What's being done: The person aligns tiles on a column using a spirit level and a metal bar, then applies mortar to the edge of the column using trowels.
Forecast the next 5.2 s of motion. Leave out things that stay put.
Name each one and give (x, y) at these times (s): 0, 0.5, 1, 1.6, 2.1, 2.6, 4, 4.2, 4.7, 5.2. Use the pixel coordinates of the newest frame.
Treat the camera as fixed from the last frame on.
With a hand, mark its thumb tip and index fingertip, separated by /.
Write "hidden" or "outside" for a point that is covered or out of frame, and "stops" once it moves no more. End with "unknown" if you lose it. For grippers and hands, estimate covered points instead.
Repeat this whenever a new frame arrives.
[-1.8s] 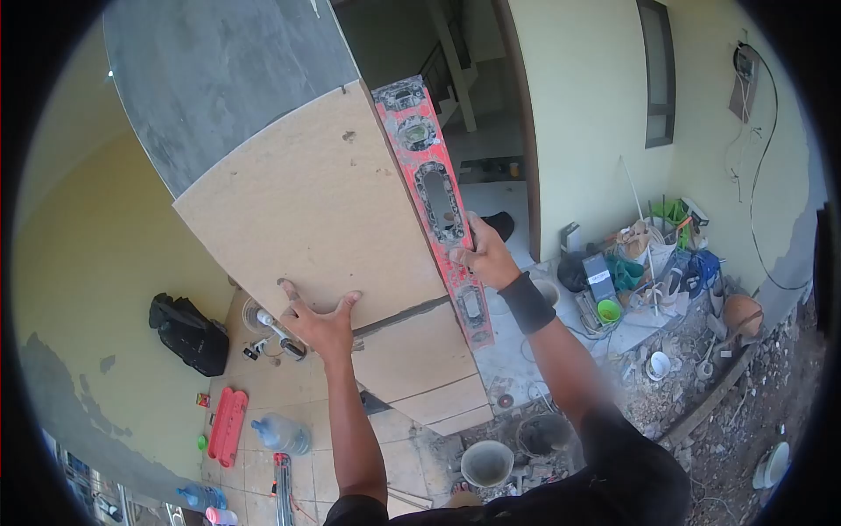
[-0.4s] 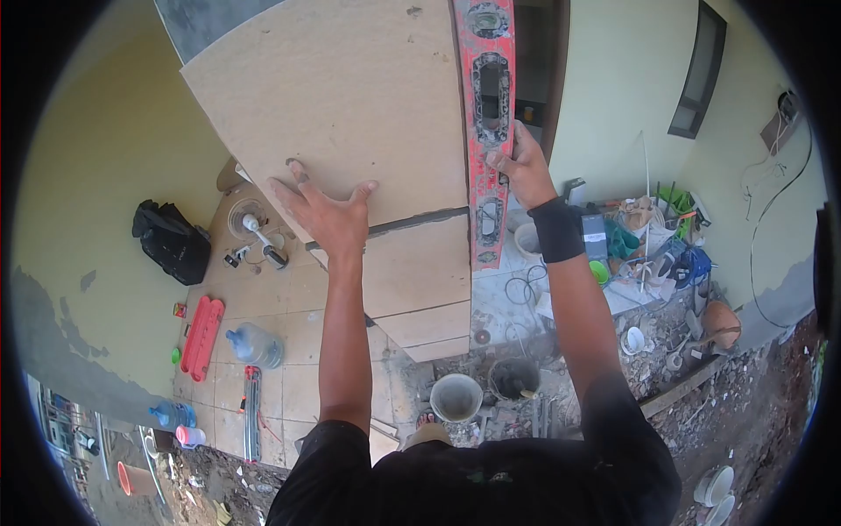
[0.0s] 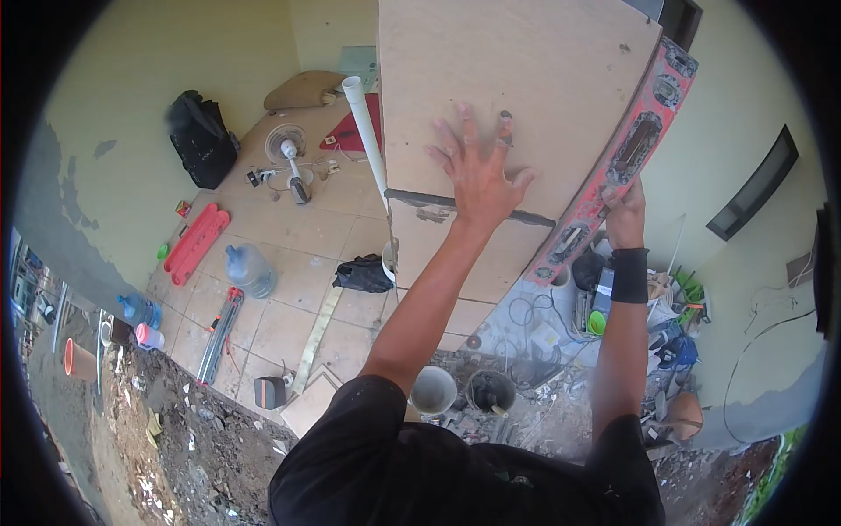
red spirit level: (628, 155) (625, 148) (611, 146) (613, 145) (618, 145) (651, 201) (610, 187) (621, 247) (642, 385) (555, 435)
left hand: (531, 175)/(513, 120) (541, 173)/(516, 99) (529, 173)/(506, 98) unknown
right hand: (605, 186)/(615, 161) (604, 188)/(615, 161) (599, 191)/(608, 164) (598, 189)/(611, 160) (605, 188)/(616, 164) (674, 206)/(633, 185) (636, 165)/(616, 140) (657, 224)/(643, 188) (633, 389)/(640, 381) (556, 440)/(560, 440)

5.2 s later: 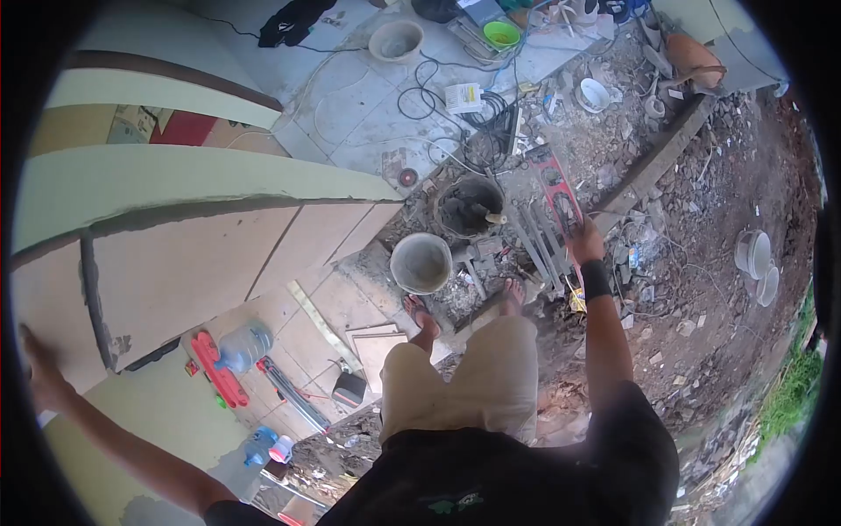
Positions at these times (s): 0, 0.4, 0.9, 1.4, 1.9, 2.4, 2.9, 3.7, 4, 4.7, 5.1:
red spirit level: (568, 217) (568, 245) (570, 249) (533, 228) (460, 191) (111, 144) (99, 155) (98, 160) (269, 152) (574, 236) (572, 240)
right hand: (574, 223)/(580, 216) (567, 238)/(570, 237) (557, 242)/(560, 240) (565, 242)/(575, 239) (467, 235)/(474, 223) (114, 269)/(117, 238) (96, 260)/(92, 239) (90, 262)/(80, 229) (200, 252)/(208, 209) (573, 240)/(577, 235) (566, 227)/(569, 224)

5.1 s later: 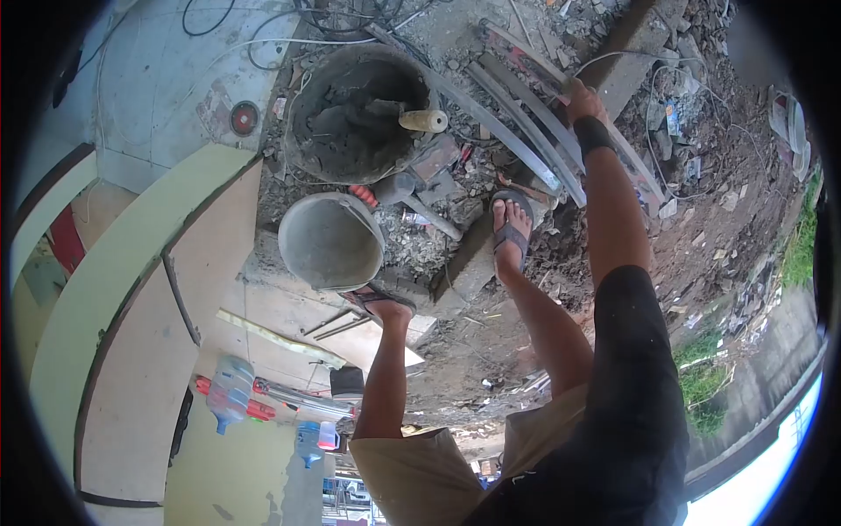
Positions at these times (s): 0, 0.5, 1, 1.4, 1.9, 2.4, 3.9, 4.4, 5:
light gray bucket: (330, 241) (330, 241) (342, 242) (406, 282) stops
short metal bar: hidden hidden hidden (296, 234) (301, 228) (160, 521) hidden hidden hidden
left hand: (357, 291)/(348, 292) (347, 293)/(337, 293) (349, 296)/(340, 292) (362, 288)/(342, 289) (273, 362)/(262, 356) unknown
right hand: (572, 90)/(572, 82) (464, 186)/(467, 174) (390, 242)/(398, 231) (437, 257)/(444, 234) (366, 211)/(378, 206) outside unknown

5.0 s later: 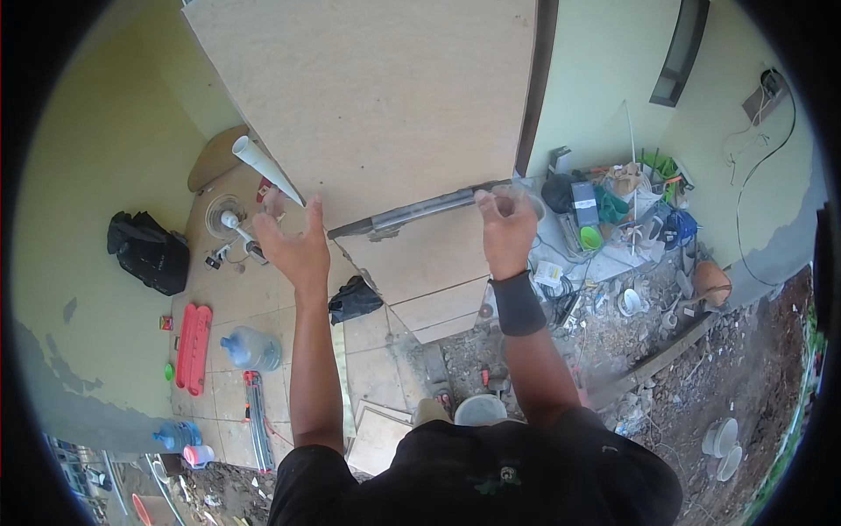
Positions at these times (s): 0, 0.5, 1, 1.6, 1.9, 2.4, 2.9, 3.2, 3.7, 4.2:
rusty rectangular scraper: (518, 386) (518, 386) (518, 386) (518, 386) (518, 386) (518, 386) (518, 386) (518, 386) (516, 390) (537, 385)
left hand: (313, 200)/(270, 194) (312, 194)/(295, 198) (397, 200)/(381, 176) (424, 329)/(409, 315) (400, 460)/(397, 457) (457, 377)/(446, 372) (468, 408)/(459, 405) (458, 410)/(451, 400) (477, 407)/(473, 397) (510, 376)/(503, 378)
right hand: (480, 194)/(494, 192) (511, 149)/(521, 147) (439, 146)/(429, 105) (506, 265)/(515, 241) (562, 416)/(569, 414) (583, 421)/(585, 419) (525, 413)/(526, 415) (516, 410)/(516, 413) (518, 389)/(520, 394) (539, 390)/(539, 388)

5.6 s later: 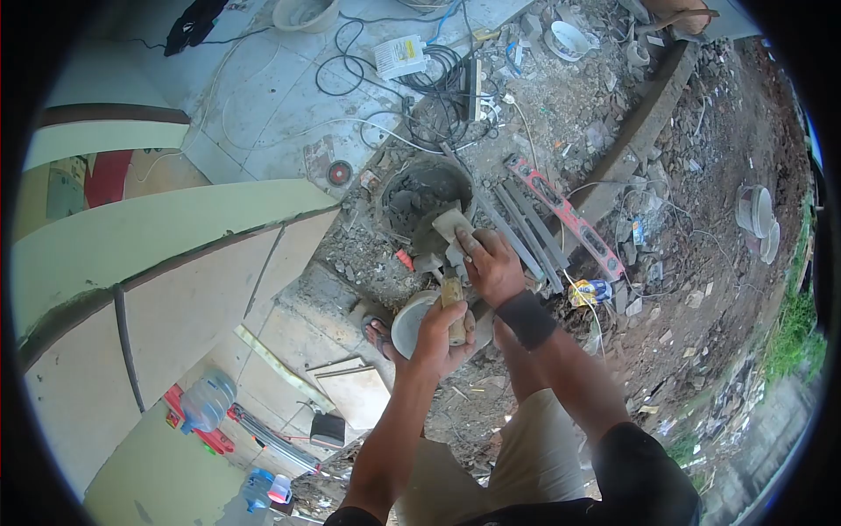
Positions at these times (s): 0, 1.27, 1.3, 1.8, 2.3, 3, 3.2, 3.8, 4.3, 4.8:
wooden-handled trowel: (448, 274) hidden hidden (353, 458) outside outside outside outside stops
left hand: (459, 303)/(464, 299) (415, 371)/(400, 334) (418, 376)/(402, 337) outside/(387, 521) outside unknown
right hand: (471, 258)/(463, 229) (529, 258)/(512, 239) (538, 260)/(520, 239) unknown

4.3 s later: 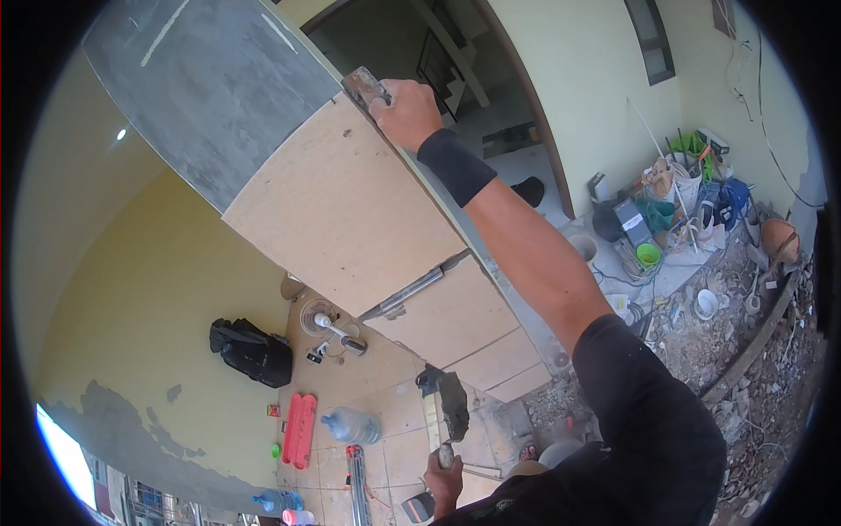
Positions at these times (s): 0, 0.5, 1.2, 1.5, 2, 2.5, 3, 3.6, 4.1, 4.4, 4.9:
wooden-handled trowel: (452, 417) (447, 421) (447, 425) (445, 425) (481, 363) (514, 369) (465, 375) (463, 394) (463, 397) (461, 395) (452, 400)
rusty rectangular scraper: (365, 92) (381, 88) (387, 136) (376, 120) (555, 284) (551, 315) (499, 303) (399, 129) (394, 123) (392, 99) (386, 75)
left hand: (458, 457)/(444, 452) (456, 462)/(442, 457) (461, 465)/(446, 461) (463, 463)/(450, 460) (495, 407)/(492, 406) (512, 396)/(498, 389) (467, 407)/(448, 398) (478, 435)/(474, 438) (476, 439)/(472, 443) (475, 437)/(471, 442) (468, 438)/(465, 443)
right hand: (377, 101)/(379, 97) (388, 101)/(389, 96) (399, 148)/(406, 150) (401, 140)/(404, 142) (563, 282)/(555, 288) (560, 310)/(551, 316) (510, 295)/(495, 293) (411, 143)/(415, 144) (399, 124)/(408, 124) (390, 93)/(398, 102) (394, 84)/(395, 83)

